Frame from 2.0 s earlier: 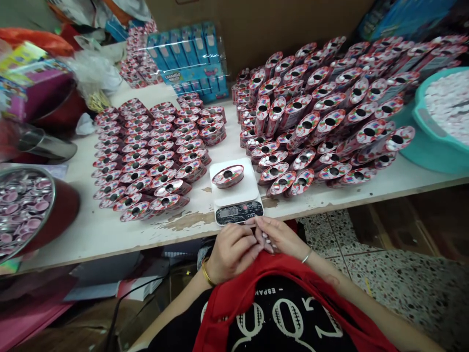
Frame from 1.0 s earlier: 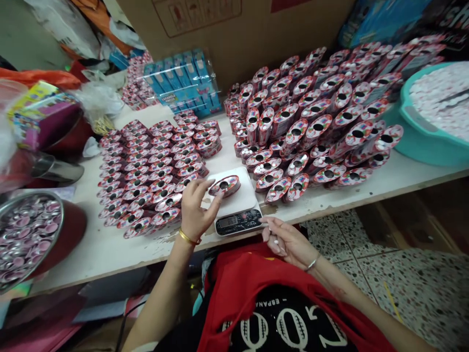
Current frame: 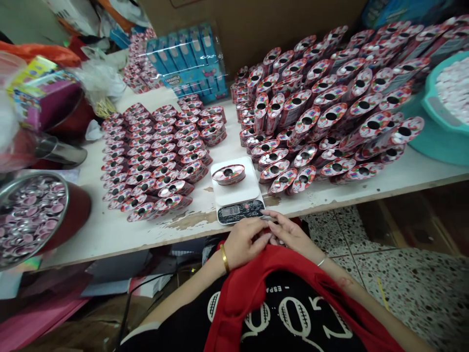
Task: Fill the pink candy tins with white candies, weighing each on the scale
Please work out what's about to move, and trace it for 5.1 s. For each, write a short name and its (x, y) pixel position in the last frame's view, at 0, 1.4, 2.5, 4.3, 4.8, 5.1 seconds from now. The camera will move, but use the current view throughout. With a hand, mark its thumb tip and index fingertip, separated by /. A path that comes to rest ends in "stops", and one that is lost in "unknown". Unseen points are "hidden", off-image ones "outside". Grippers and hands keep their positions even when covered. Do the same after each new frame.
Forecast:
pink oval candy tin: hidden (255, 104) (230, 178) stops
left hand: (269, 235)/(273, 232) (258, 123)/(260, 104) (205, 200)/(202, 187) (206, 212)/(204, 205) unknown
right hand: (269, 224)/(261, 214) (273, 211)/(264, 219) (268, 230)/(267, 231) unknown

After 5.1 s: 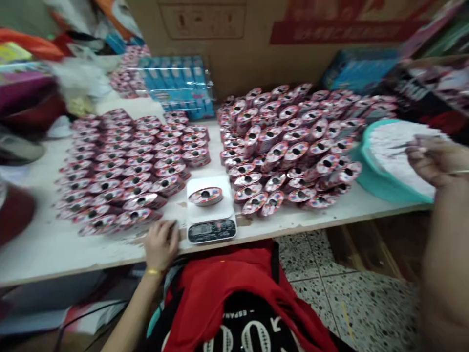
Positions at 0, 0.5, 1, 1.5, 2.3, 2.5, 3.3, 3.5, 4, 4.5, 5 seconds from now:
pink oval candy tin: (206, 197) (206, 197) (206, 197) (197, 167) stops
pink oval candy tin: hidden hidden hidden hidden (226, 150) (206, 192) (203, 201) stops
handful of white candies: hidden hidden hidden hidden (254, 237) (250, 248) (231, 244) (217, 213) hidden hidden hidden
left hand: (177, 230)/(176, 223) (172, 233)/(172, 227) (174, 228)/(167, 213) (193, 171)/(196, 163) (224, 159)/(226, 136) (197, 200)/(206, 179) (169, 236)/(170, 227) stops
right hand: (379, 136)/(365, 145) (197, 194)/(198, 201) (193, 195)/(193, 198) (243, 214)/(240, 220) (251, 231)/(248, 226) (245, 235)/(244, 235) (218, 247)/(223, 241) (204, 218)/(207, 214) (201, 199)/(197, 197) (198, 198)/(193, 195) (237, 211)/(236, 206)

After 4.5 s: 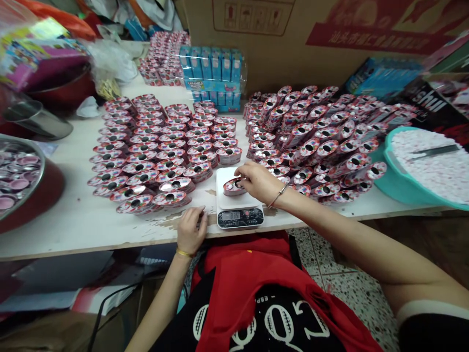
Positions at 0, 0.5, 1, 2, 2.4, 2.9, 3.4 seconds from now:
pink oval candy tin: (235, 187) (235, 187) (235, 187) (243, 184) (244, 183) (249, 181) (249, 181)
handful of white candies: hidden hidden hidden (273, 234) (270, 232) (268, 223) (291, 228)
left hand: (206, 215)/(206, 208) (207, 215)/(207, 208) (230, 189)/(229, 184) (246, 189)/(243, 181) (253, 184)/(244, 184) (266, 199)/(263, 192) (233, 173)/(235, 170)
right hand: (240, 180)/(235, 178) (286, 192)/(281, 189) (267, 199)/(262, 197) (269, 220)/(262, 222) (266, 217)/(259, 220) (275, 205)/(261, 213) (288, 216)/(282, 218)

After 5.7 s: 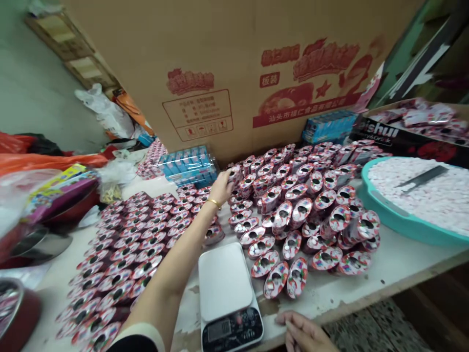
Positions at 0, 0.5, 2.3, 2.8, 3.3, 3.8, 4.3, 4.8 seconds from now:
pink oval candy tin: (234, 174) (222, 277) stops
handful of white candies: hidden hidden hidden hidden hidden hidden (228, 278) (239, 289)
left hand: (230, 183)/(231, 169) (211, 296)/(215, 262) unknown

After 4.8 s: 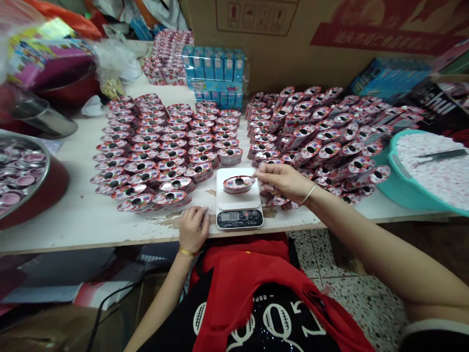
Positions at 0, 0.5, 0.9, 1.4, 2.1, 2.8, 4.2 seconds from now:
pink oval candy tin: (238, 184) (238, 184) (236, 120) (227, 101) hidden hidden hidden
pink oval candy tin: hidden hidden hidden hidden (276, 102) (239, 183) (239, 183)
handful of white candies: (265, 183) (261, 205) (269, 227) (276, 230) (287, 234) (285, 243) (262, 171)
left hand: (207, 214)/(208, 208) (225, 203)/(216, 181) (234, 128)/(239, 114) (228, 103)/(229, 96) (274, 112)/(275, 93) (225, 191)/(224, 174) (205, 216)/(204, 207)
right hand: (255, 175)/(258, 177) (252, 189)/(252, 199) (262, 207)/(258, 221) (272, 202)/(266, 217) (281, 212)/(273, 225) (276, 228)/(270, 228) (253, 160)/(256, 168)

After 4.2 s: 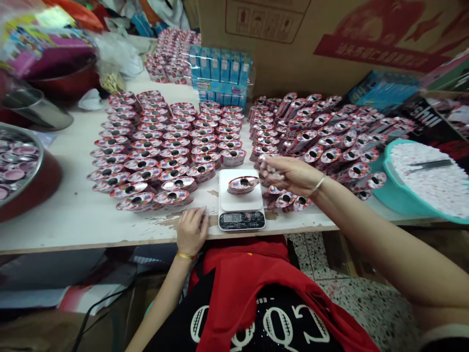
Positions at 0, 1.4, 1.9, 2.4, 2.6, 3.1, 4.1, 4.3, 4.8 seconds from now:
pink oval candy tin: (243, 185) (243, 185) (201, 186) hidden hidden hidden (199, 187) stops
pink oval candy tin: hidden hidden hidden hidden (270, 155) (275, 151) (248, 185) stops
handful of white candies: (270, 173) hidden (278, 230) (278, 241) (284, 243) (290, 238) (283, 247) (283, 246) (278, 193)
left hand: (207, 216)/(207, 207) (239, 193)/(231, 172) (207, 194)/(204, 179) (236, 174)/(240, 158) (256, 160)/(267, 154) (267, 156)/(269, 155) (227, 199)/(228, 188) (218, 211)/(219, 203) (226, 201)/(228, 191)
right hand: (261, 161)/(263, 169) (248, 176)/(250, 175) (266, 212)/(264, 217) (268, 222)/(263, 228) (275, 222)/(269, 228) (281, 220)/(273, 225) (277, 239)/(271, 237) (276, 238)/(271, 240) (265, 192)/(265, 193)

